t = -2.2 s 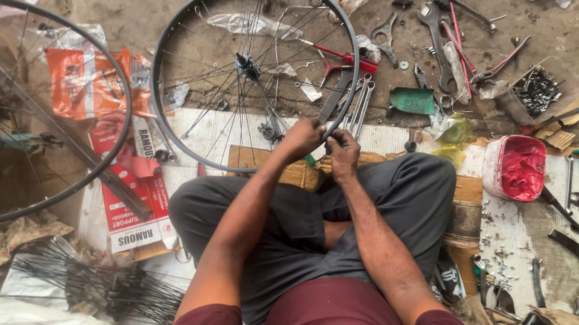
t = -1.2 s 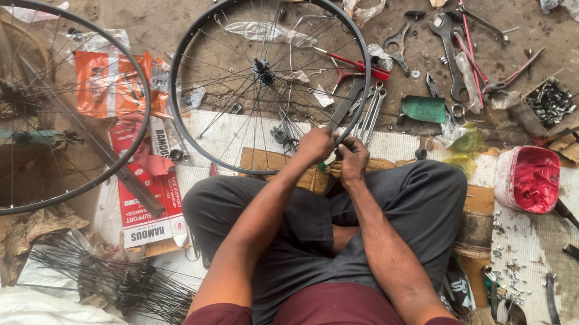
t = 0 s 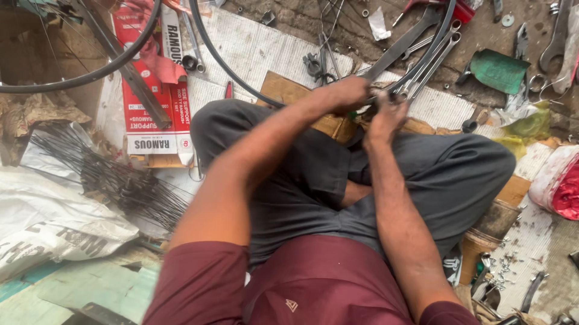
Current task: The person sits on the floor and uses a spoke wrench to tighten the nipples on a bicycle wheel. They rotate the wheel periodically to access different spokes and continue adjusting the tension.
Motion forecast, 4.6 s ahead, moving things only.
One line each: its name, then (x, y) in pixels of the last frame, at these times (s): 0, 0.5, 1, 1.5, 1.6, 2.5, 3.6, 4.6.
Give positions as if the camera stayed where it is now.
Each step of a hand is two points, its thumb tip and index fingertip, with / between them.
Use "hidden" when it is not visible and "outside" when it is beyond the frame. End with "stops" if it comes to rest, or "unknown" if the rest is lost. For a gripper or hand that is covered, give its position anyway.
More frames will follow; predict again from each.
bicycle wheel with dark grey rim: (321, 11) (329, 5) outside outside outside outside outside (337, 35)
left hand: (372, 93)/(365, 96) (315, 95)/(309, 98) (326, 100)/(309, 104) (321, 96)/(310, 94) (328, 65)/(314, 63) (339, 30)/(340, 33) (358, 96)/(351, 90) (383, 90)/(374, 83)
right hand: (382, 90)/(392, 91) (415, 90)/(416, 87) (431, 93)/(431, 84) (437, 82)/(424, 85) (427, 70)/(419, 73) outside (386, 119)/(389, 113) (381, 110)/(388, 109)

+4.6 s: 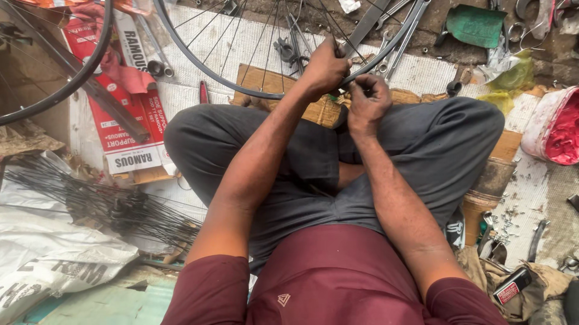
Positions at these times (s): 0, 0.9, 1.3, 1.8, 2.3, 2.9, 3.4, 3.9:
bicycle wheel with dark grey rim: (289, 11) outside outside outside outside outside outside (280, 1)
left hand: (349, 61)/(339, 55) (345, 53)/(334, 45) (352, 67)/(341, 74) (356, 70)/(350, 75) (359, 70)/(343, 80) (362, 69)/(352, 78) (304, 96)/(292, 95) (305, 100)/(298, 91)
right hand: (351, 83)/(358, 81) (347, 81)/(353, 78) (351, 84)/(356, 78) (356, 85)/(360, 79) (356, 85)/(360, 81) (360, 81)/(363, 79) (442, 109)/(453, 104) (498, 236)/(518, 240)

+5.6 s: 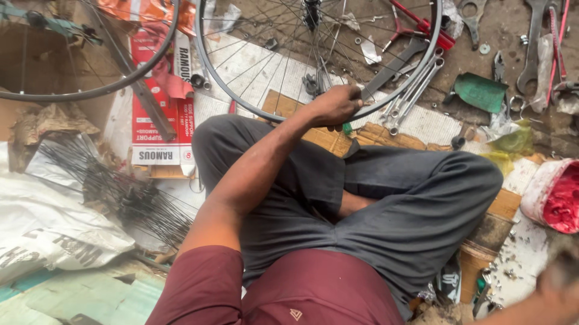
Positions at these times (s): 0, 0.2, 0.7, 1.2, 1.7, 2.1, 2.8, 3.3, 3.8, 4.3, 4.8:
bicycle wheel with dark grey rim: (315, 16) (319, 22) (319, 39) (322, 24) (324, 6) (323, 6) (323, 5) (324, 4) (325, 0) stops
left hand: (362, 100)/(358, 107) (361, 101)/(361, 106) (376, 97)/(374, 104) (379, 105)/(374, 110) (377, 105)/(372, 111) (376, 105)/(371, 112) (378, 101)/(368, 110) (378, 101)/(371, 106) (375, 100)/(366, 107) (380, 99)/(371, 104) (379, 99)/(368, 109)
right hand: outside (556, 160)/(556, 155) (380, 124)/(382, 117) (377, 121)/(383, 118) (370, 121)/(376, 119) (374, 119)/(380, 116) (374, 114)/(379, 112) (376, 113)/(379, 111) (375, 111)/(378, 109) (376, 112)/(379, 110) (372, 113)/(374, 111)

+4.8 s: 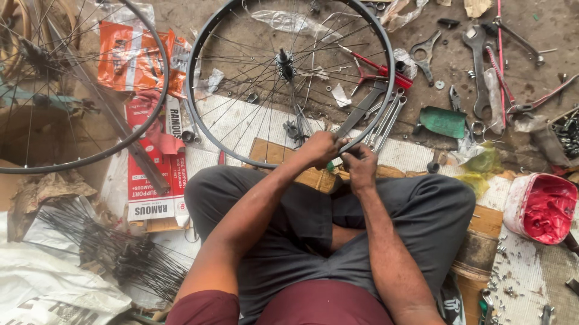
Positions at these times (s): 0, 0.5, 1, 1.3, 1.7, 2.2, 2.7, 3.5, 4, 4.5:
bicycle wheel with dark grey rim: (289, 67) (296, 67) (285, 72) (283, 75) (282, 76) (282, 72) (286, 72) (288, 97) (287, 98) (287, 78)
left hand: (346, 141)/(338, 150) (338, 153)/(331, 158) (304, 117)/(292, 118) (301, 83)/(302, 83) (289, 70)/(295, 74) (287, 65)/(297, 68) (320, 131)/(312, 130) (337, 143)/(328, 141) (336, 139)/(329, 137) (333, 135)/(324, 131)
right hand: (343, 153)/(345, 151) (387, 147)/(387, 141) (387, 139)/(389, 135) (368, 142)/(370, 141) (364, 141)/(366, 141) (355, 145)/(358, 145) (357, 143)/(360, 142) (342, 157)/(346, 155) (336, 156)/(341, 154) (340, 152)/(348, 153)

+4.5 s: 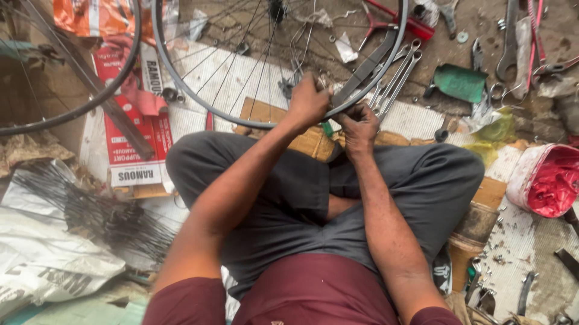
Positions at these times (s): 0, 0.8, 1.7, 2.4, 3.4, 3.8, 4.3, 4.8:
bicycle wheel with dark grey rim: (279, 16) (280, 2) outside (276, 3) (282, 9) (282, 1) (278, 3) (274, 1)
left hand: (332, 91)/(322, 86) (344, 100)/(338, 104) (344, 101)/(334, 105) (344, 103)/(333, 114) (324, 110)/(320, 109) (340, 105)/(335, 102) (348, 102)/(344, 106) (349, 98)/(347, 102)
right hand: (338, 111)/(348, 113) (340, 113)/(346, 108) (342, 113)/(347, 111) (345, 113)/(348, 109) (376, 93)/(379, 88) (344, 119)/(346, 112) (340, 115)/(346, 112) (359, 111)/(363, 106)

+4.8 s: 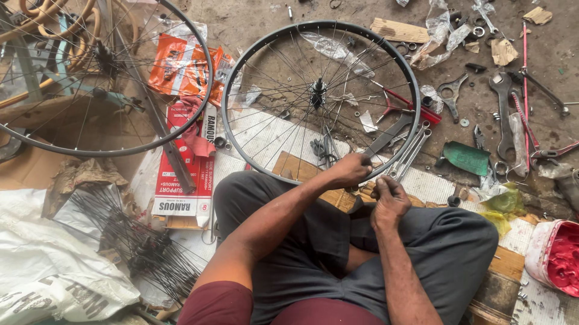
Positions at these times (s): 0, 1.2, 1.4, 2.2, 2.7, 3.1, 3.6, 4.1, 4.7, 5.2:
left hand: (372, 167)/(370, 171) (371, 167)/(367, 171) (371, 167)/(367, 172) (370, 167)/(366, 170) (365, 174)/(360, 176) (369, 171)/(358, 174) (368, 171)/(362, 174) (371, 171)/(360, 175) (371, 172)/(362, 175) (375, 173)/(365, 180)
right hand: (379, 180)/(383, 177) (370, 180)/(375, 176) (368, 179)/(370, 176) (366, 180)/(368, 177) (365, 184)/(368, 180) (366, 183)/(367, 181) (367, 182)/(368, 179) (367, 183)/(369, 181) (369, 184)/(370, 181) (371, 186)/(372, 183)

